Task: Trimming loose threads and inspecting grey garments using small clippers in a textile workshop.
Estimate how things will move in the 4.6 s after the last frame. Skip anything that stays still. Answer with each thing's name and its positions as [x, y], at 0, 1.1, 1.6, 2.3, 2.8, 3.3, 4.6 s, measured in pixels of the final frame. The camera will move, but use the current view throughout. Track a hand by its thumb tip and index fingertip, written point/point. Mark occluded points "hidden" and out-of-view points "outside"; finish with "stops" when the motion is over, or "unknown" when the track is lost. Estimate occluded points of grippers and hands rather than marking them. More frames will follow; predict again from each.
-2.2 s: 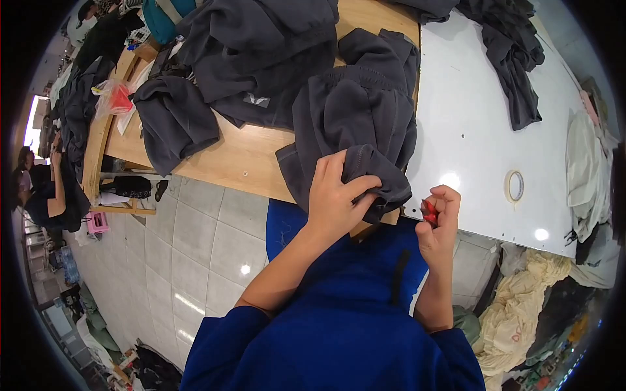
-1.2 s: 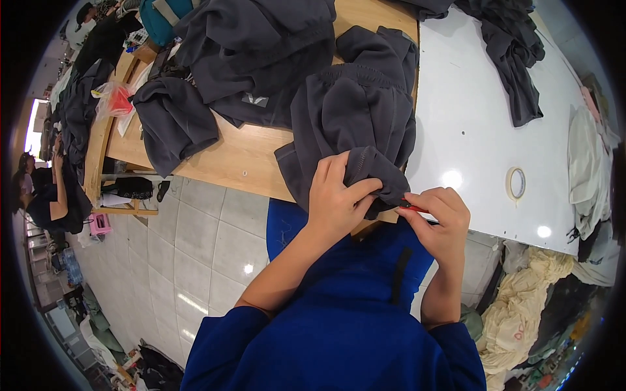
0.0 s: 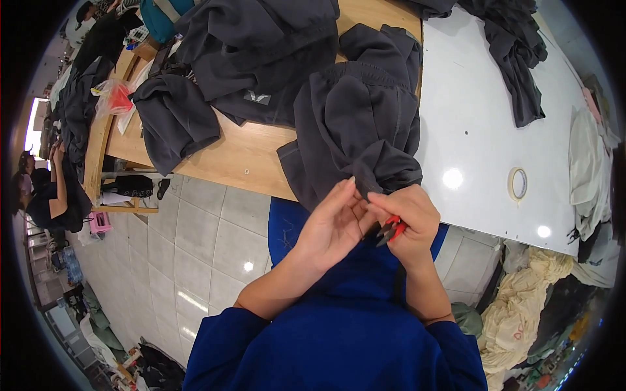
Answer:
red thread clippers: [391, 231] [412, 259] [405, 210] [396, 211] [412, 217] [412, 211] [409, 216]
left hand: [349, 182]/[355, 177] [364, 202]/[370, 187] [357, 193]/[371, 192] [360, 198]/[374, 195] [364, 202]/[372, 194] [356, 193]/[362, 187] [357, 190]/[361, 187]
right hand: [371, 208]/[376, 194] [375, 243]/[387, 228] [396, 214]/[406, 192] [393, 216]/[398, 199] [386, 228]/[401, 194] [393, 218]/[408, 187] [390, 221]/[407, 194]

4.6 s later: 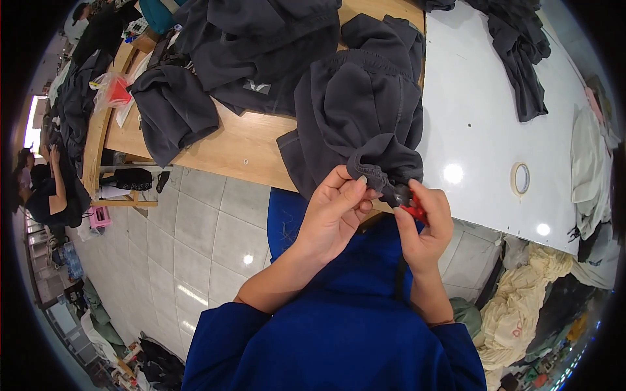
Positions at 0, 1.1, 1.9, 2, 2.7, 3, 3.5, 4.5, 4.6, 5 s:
red thread clippers: [411, 206] [405, 210] [399, 209] [400, 209] [414, 209] [411, 223] [421, 206] [398, 215] stops
left hand: [358, 178]/[362, 175] [355, 178]/[360, 179] [358, 184]/[363, 183] [358, 184]/[363, 183] [359, 184]/[365, 182] [363, 190]/[367, 189] [358, 184]/[362, 181] [363, 187]/[357, 186] stops
right hand: [391, 211]/[409, 183] [393, 213]/[408, 185] [391, 209]/[406, 187] [391, 210]/[405, 188] [398, 212]/[416, 186] [391, 207]/[402, 188] [405, 209]/[411, 193] [393, 225]/[400, 195] [392, 225]/[399, 195] [396, 221]/[403, 196]

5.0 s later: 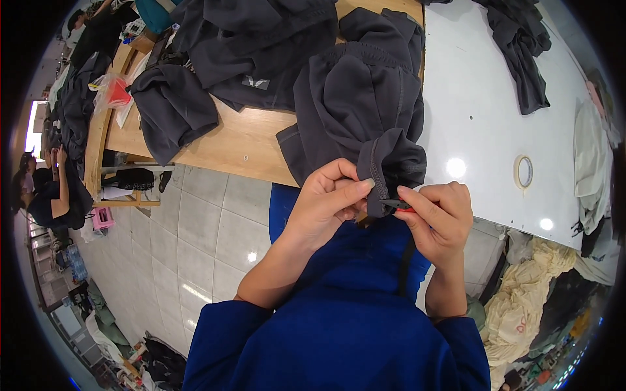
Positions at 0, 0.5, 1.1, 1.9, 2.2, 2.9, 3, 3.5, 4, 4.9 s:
red thread clippers: [401, 206] [399, 221] [409, 212] [436, 155] [428, 147] [442, 229] [408, 247] [416, 200] [414, 218] [400, 186]
left hand: [362, 179]/[357, 180] [359, 177]/[361, 175] [360, 177]/[361, 139] [371, 191]/[381, 185] [363, 167]/[376, 161] [358, 160]/[370, 161] [355, 156]/[366, 159] [375, 178]/[378, 174] [370, 164]/[378, 163] [365, 166]/[376, 164]
right hand: [398, 215]/[404, 189] [384, 228]/[401, 186] [385, 209]/[392, 203] [414, 145]/[413, 166] [400, 137]/[400, 131] [404, 224]/[409, 214] [383, 250]/[381, 228] [384, 183]/[388, 171] [388, 203]/[393, 200] [394, 195]/[406, 170]

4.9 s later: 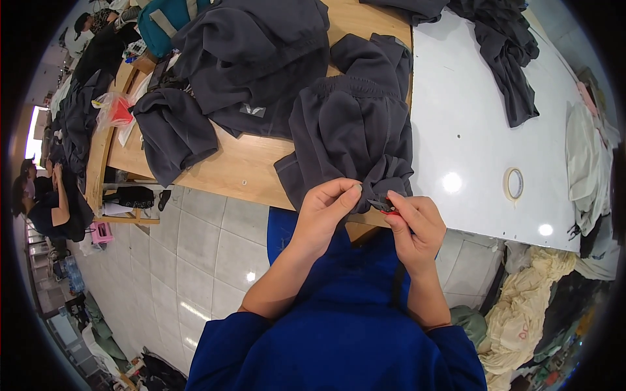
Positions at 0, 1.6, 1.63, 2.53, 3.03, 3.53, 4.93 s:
red thread clippers: [387, 208] [390, 208] [390, 209] [404, 193] [435, 190] [405, 188] [371, 199]
dark grey shorts: [349, 145] [349, 147] [349, 147] [348, 149] [332, 147] [341, 153] [272, 178]
left hand: [354, 191]/[365, 188] [359, 194]/[368, 189] [359, 194]/[368, 189] [336, 161]/[341, 162] [226, 200]/[260, 203] [313, 183]/[324, 183] [212, 184]/[242, 168]
right hand: [382, 217]/[392, 194] [387, 218]/[395, 196] [386, 217]/[395, 196] [384, 186]/[387, 181] [428, 180]/[412, 173] [402, 176]/[386, 170] [368, 199]/[361, 176]

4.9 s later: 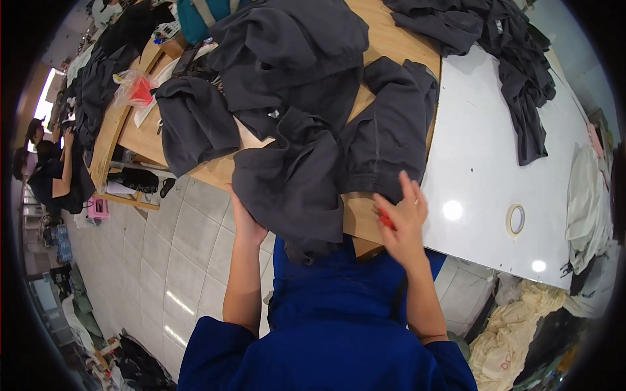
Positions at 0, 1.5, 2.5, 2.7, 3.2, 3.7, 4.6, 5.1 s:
red thread clippers: [386, 219] [426, 194] [414, 221] [458, 240] [413, 231] [401, 240] [416, 247] [396, 238]
dark grey shorts: [293, 186] [280, 31] [290, 51] stops
dark grey shorts: [388, 132] [388, 132] [391, 138] [354, 140] [373, 151] [361, 161] [379, 162] [379, 167]
left hand: [231, 182]/[262, 171] [259, 72]/[291, 64] [360, 195]/[353, 168] [325, 177]/[304, 155] [344, 176]/[328, 148] [302, 208]/[286, 183] [351, 205]/[363, 195] [359, 214]/[367, 203]
right hand: [383, 219]/[380, 196] [421, 193]/[428, 173] [401, 214]/[412, 222] [435, 215]/[442, 231] [382, 223]/[397, 230] [392, 233]/[399, 238] [408, 253]/[416, 228] [385, 237]/[395, 217]

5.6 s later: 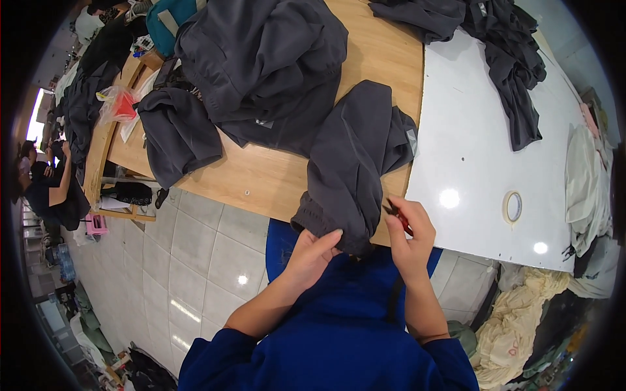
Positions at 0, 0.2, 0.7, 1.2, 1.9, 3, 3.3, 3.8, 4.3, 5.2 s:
red thread clippers: [401, 219] [392, 192] [381, 220] [398, 214] [383, 223] [415, 210] [393, 221] [385, 221] [468, 208] [430, 232]
dark grey shorts: [354, 164] [352, 167] [360, 164] [364, 171] [372, 176] [336, 165] [324, 163] [344, 166] [395, 177] [375, 181]
left hand: [337, 230]/[347, 217] [338, 254]/[347, 252] [349, 178]/[338, 167] [355, 197]/[350, 190] [360, 209]/[347, 205] [271, 168]/[268, 150] [243, 181]/[254, 169] [298, 198]/[301, 182] [344, 210]/[350, 193] [369, 224]/[363, 211]
right hand: [387, 217]/[392, 201] [385, 196]/[389, 181] [368, 216]/[378, 195] [395, 220]/[400, 199] [374, 221]/[382, 206] [411, 216]/[418, 197] [386, 214]/[388, 206] [365, 216]/[377, 221] [455, 207]/[447, 188] [409, 236]/[422, 211]

